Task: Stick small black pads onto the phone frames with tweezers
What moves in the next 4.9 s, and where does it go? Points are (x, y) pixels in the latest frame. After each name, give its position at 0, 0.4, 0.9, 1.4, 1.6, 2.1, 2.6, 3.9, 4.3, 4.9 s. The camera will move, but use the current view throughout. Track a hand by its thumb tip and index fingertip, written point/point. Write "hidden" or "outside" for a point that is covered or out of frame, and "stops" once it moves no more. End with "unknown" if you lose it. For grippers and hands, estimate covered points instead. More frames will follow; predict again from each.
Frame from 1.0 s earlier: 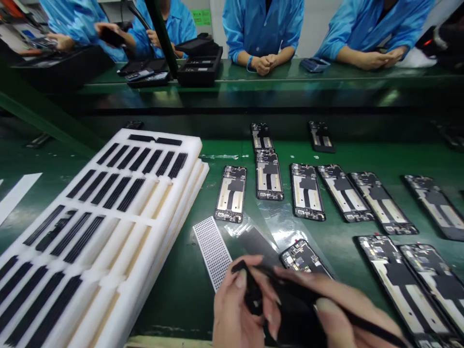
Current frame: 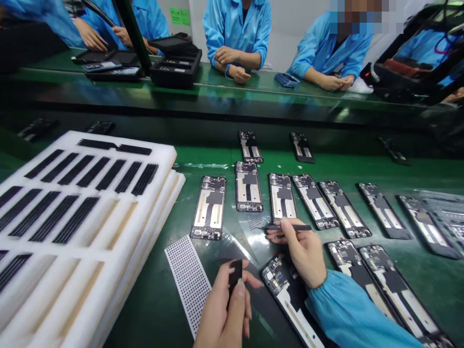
black tweezers: (286, 227) (302, 289) (304, 315) (322, 336) (348, 315) outside outside (306, 272) outside outside
stack of black plastic covers: (235, 277) (250, 308) (254, 345) outside outside hidden hidden hidden hidden hidden
left hand: (243, 274)/(244, 263) (253, 304)/(265, 288) (268, 339)/(282, 325) (268, 346)/(293, 340) outside/(267, 326) outside outside unknown
right hand: (282, 219)/(274, 224) (297, 273)/(279, 274) (299, 302)/(282, 307) (313, 329)/(293, 326) (354, 299)/(325, 299) outside outside (295, 268)/(283, 268) outside/(445, 276) outside/(349, 347)

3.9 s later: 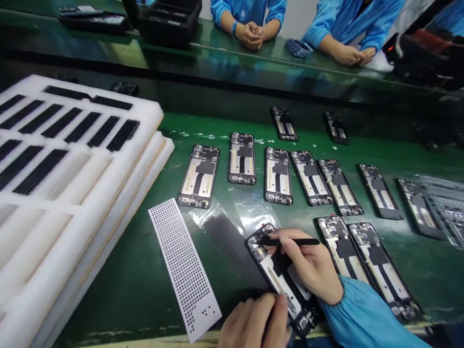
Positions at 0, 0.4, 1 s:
black tweezers: (291, 242) outside outside
black phone frame: (281, 278) (283, 268) (281, 266)
right hand: (281, 237)/(270, 238) (455, 281)/(439, 244) outside/(323, 307)

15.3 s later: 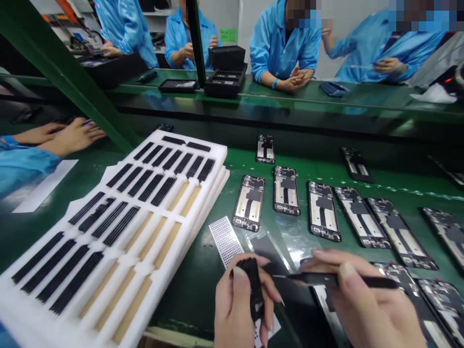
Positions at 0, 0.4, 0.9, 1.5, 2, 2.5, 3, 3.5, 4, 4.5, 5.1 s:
black tweezers: (337, 280) (328, 296) (335, 311) (325, 232) (325, 234) (361, 283) (385, 310) (416, 323) (305, 316) (300, 321) (302, 334)
stack of black plastic covers: (252, 287) (263, 298) (264, 301) (263, 257) (266, 251) (290, 279) (305, 298) (288, 314) hidden hidden hidden
left hand: (237, 262)/(261, 262) (250, 266)/(274, 275) (264, 278)/(273, 275) (254, 273)/(281, 243) (267, 270)/(287, 246) (299, 276)/(304, 266) (313, 299)/(325, 292) (294, 308)/(294, 284) outside/(255, 323) outside/(258, 319) outside/(253, 319)
right hand: (334, 265)/(308, 258) (322, 284)/(297, 273) (329, 296)/(310, 279) (321, 223)/(310, 230) (321, 225)/(308, 230) (358, 271)/(331, 270) (377, 298)/(348, 294) (395, 306)/(363, 296) (296, 314)/(283, 315) (289, 320)/(276, 323) (295, 339)/(280, 340)

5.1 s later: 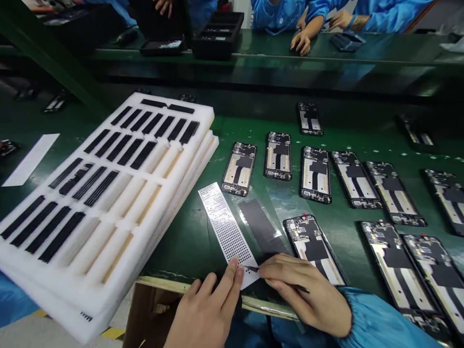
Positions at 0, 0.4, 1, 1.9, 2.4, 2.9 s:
black tweezers: (279, 278) (281, 276) (281, 288) (342, 231) (332, 230) outside
left hand: (205, 308)/(239, 271) (207, 306)/(241, 271) (223, 295)/(242, 274) unknown
right hand: (272, 282)/(258, 283) (275, 278)/(259, 277) (275, 287)/(257, 278) (335, 226)/(318, 219) (326, 224)/(310, 225) outside/(456, 233)

